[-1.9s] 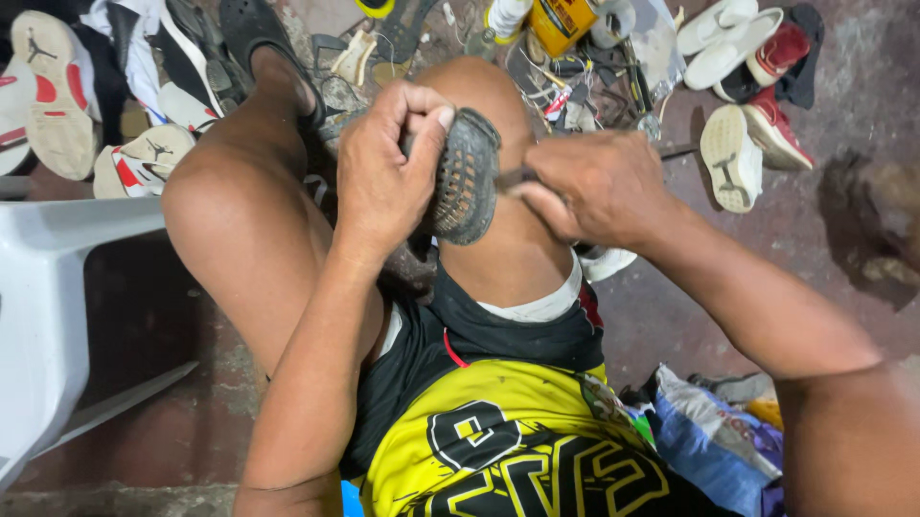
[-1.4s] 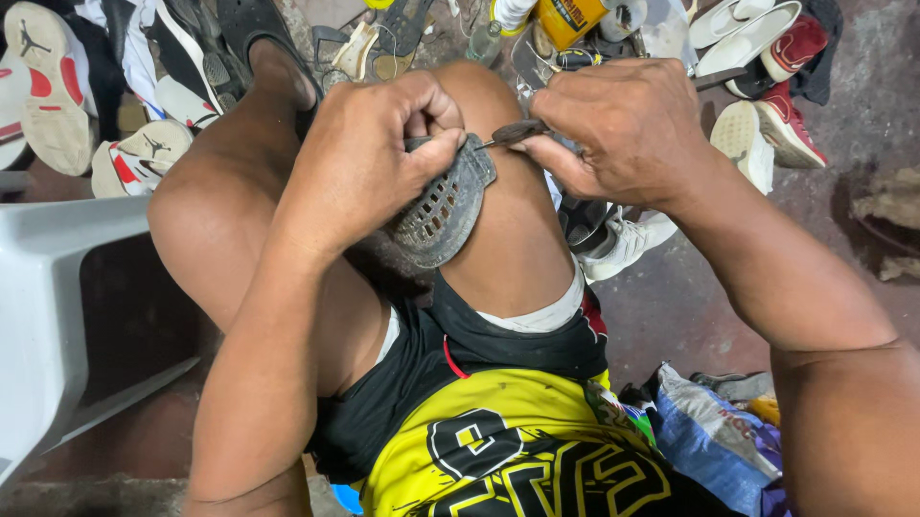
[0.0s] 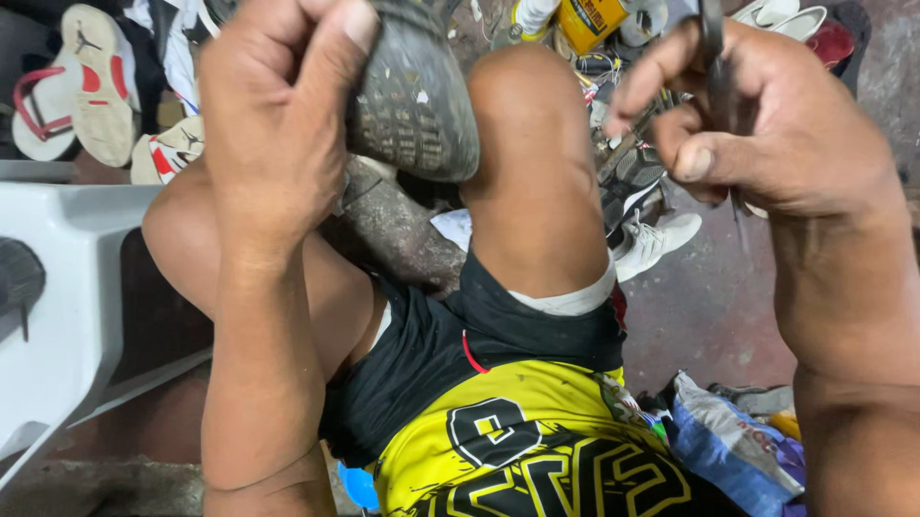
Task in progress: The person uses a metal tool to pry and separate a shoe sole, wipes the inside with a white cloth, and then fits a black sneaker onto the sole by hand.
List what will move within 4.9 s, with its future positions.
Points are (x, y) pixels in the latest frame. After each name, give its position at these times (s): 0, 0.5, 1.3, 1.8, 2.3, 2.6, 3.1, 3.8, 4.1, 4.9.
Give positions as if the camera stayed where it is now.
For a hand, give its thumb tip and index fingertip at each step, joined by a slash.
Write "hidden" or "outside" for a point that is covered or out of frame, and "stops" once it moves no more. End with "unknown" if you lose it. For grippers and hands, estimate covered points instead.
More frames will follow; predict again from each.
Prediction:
black sneaker with peeled rubber sole: (402, 93) (328, 104) (313, 101) (289, 69) (273, 140) (240, 86) (257, 103) (265, 109) (274, 105) (264, 103)
metal scissors: (722, 101) (480, 92) (390, 73) (367, 56) (323, 99) (301, 111) (307, 117) (321, 112) (337, 115) (325, 109)
left hand: (357, 12)/(368, 20) outside (274, 122)/(306, 116) (293, 130)/(295, 122) (229, 154)/(252, 140) (261, 152)/(267, 121) (276, 148)/(290, 123) (286, 148)/(307, 138) (303, 152)/(303, 121) (283, 145)/(285, 115)
right hand: (663, 158)/(639, 110) (380, 43)/(400, 48) (325, 55)/(337, 32) (314, 68)/(328, 36) (272, 81)/(298, 64) (250, 109)/(250, 69) (267, 131)/(263, 102) (292, 137)/(271, 107) (294, 125)/(291, 86) (280, 116)/(280, 87)

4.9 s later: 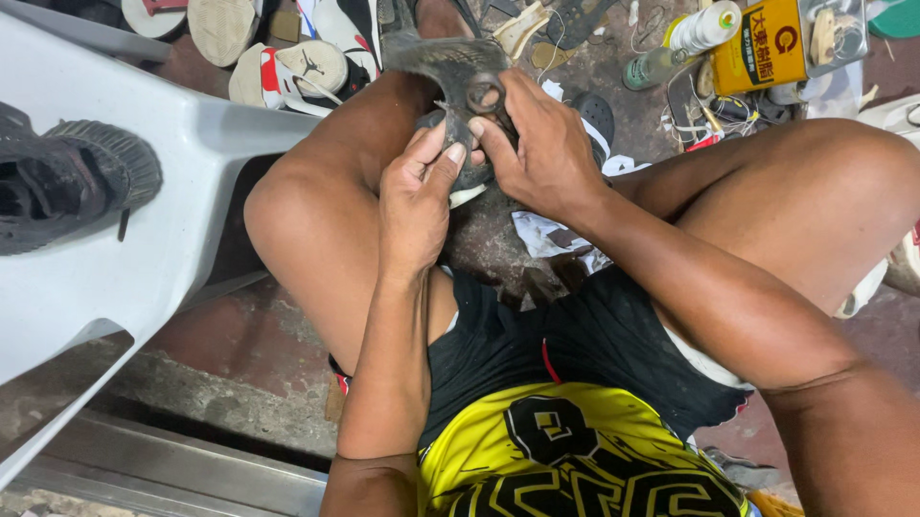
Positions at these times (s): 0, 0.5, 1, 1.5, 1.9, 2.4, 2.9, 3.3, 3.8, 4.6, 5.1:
black sneaker with peeled rubber sole: (457, 101) (465, 100) (471, 109) (492, 120) (470, 128) (467, 133) (468, 127) (472, 135) (474, 125) (494, 116) (485, 107)
metal scissors: (525, 132) (523, 147) (559, 117) (562, 134) (557, 107) (513, 124) (520, 140) (535, 117) (528, 132) (559, 97) (553, 146)
left hand: (461, 149)/(470, 117) (463, 146)/(478, 132) (433, 130)/(451, 119) (483, 160)/(487, 126) (479, 151)/(475, 108) (474, 167)/(464, 125) (473, 162)/(473, 119) (476, 168)/(471, 117) (480, 161)/(471, 107) (491, 173)/(480, 110) (496, 170)/(494, 121)
right hand: (477, 124)/(489, 95) (481, 136)/(494, 114) (510, 89)/(530, 71) (517, 92)/(546, 63) (512, 99)/(538, 67) (472, 135)/(494, 103) (480, 142)/(502, 119) (487, 122)/(515, 108) (483, 124)/(509, 108) (513, 95)/(538, 75) (492, 134)/(517, 99)

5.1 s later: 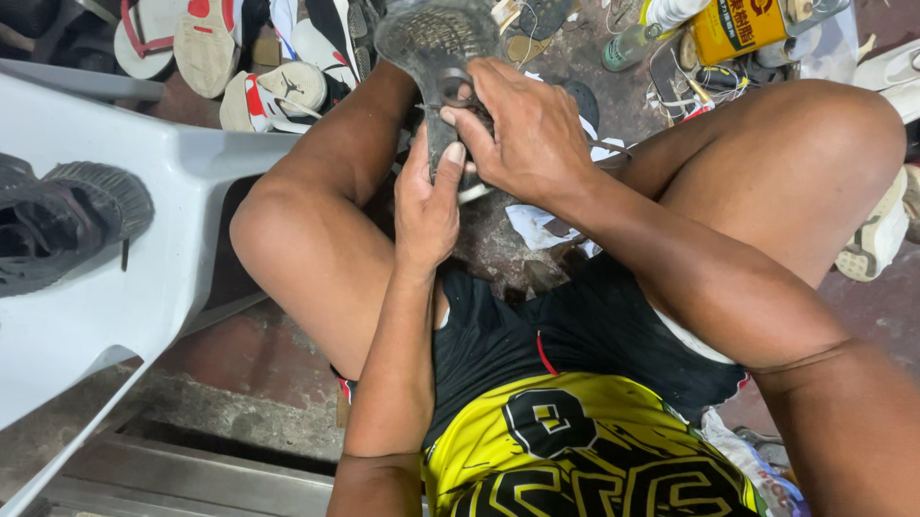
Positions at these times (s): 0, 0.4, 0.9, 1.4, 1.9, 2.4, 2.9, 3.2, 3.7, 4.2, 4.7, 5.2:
black sneaker with peeled rubber sole: (443, 89) (445, 96) (444, 89) (446, 90) (440, 125) (448, 102) (456, 107) (464, 100) (448, 109) (439, 114) stops
metal scissors: (510, 118) (503, 117) (504, 117) (503, 132) (522, 129) (531, 106) (542, 105) (547, 104) (562, 64) (487, 116) (489, 123) (492, 124)
left hand: (461, 150)/(454, 103) (449, 148)/(457, 110) (445, 137)/(463, 115) (434, 135)/(445, 94) (356, 113)/(422, 111) (380, 121)/(405, 108) (389, 118)/(428, 136) (420, 136)/(427, 125) (440, 131)/(431, 92) (426, 133)/(434, 110) (420, 131)/(430, 109) (420, 132)/(420, 102)
right hand: (449, 113)/(469, 75) (453, 114)/(467, 90) (454, 118)/(468, 98) (459, 135)/(469, 122) (466, 111)/(486, 59) (483, 80)/(504, 37) (494, 71)/(514, 29) (503, 63)/(524, 25) (511, 48)/(534, 34) (440, 114)/(455, 87) stops

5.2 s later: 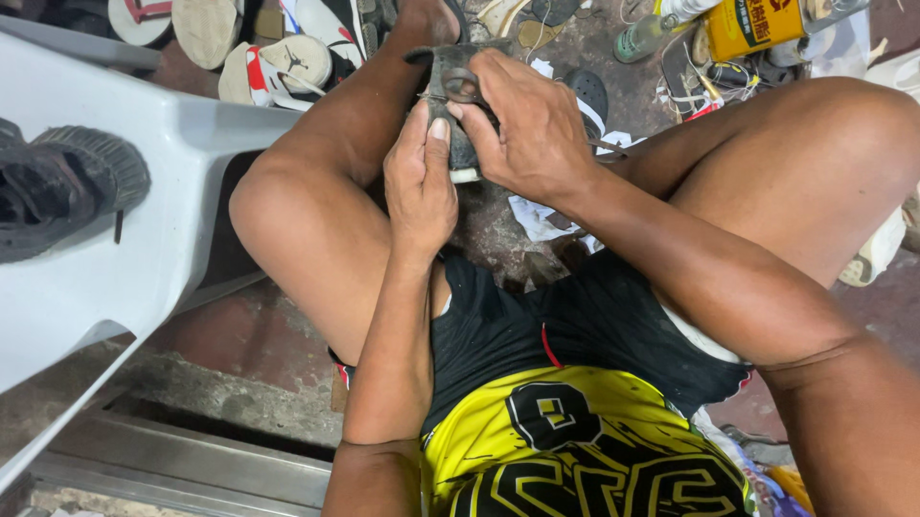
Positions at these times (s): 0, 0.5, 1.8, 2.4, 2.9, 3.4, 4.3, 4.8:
black sneaker with peeled rubber sole: (457, 108) (459, 98) (446, 72) (454, 132) (443, 118) (450, 137) (432, 132) (436, 119)
metal scissors: (515, 118) (526, 100) (531, 106) (611, 103) (563, 178) (549, 205) (527, 211) (546, 186)
left hand: (439, 123)/(439, 92) (444, 125)/(444, 86) (430, 153)/(392, 62) (359, 73)/(390, 57) (367, 88)/(414, 76) (414, 83)/(470, 113) (440, 104)/(486, 124) (453, 99)/(498, 111)
right hand: (458, 107)/(476, 85) (470, 89)/(484, 62) (486, 58)/(506, 29) (555, 77)/(566, 55) (513, 147)/(505, 120) (492, 191)/(483, 163) (492, 263)/(485, 216) (500, 234)/(489, 191)

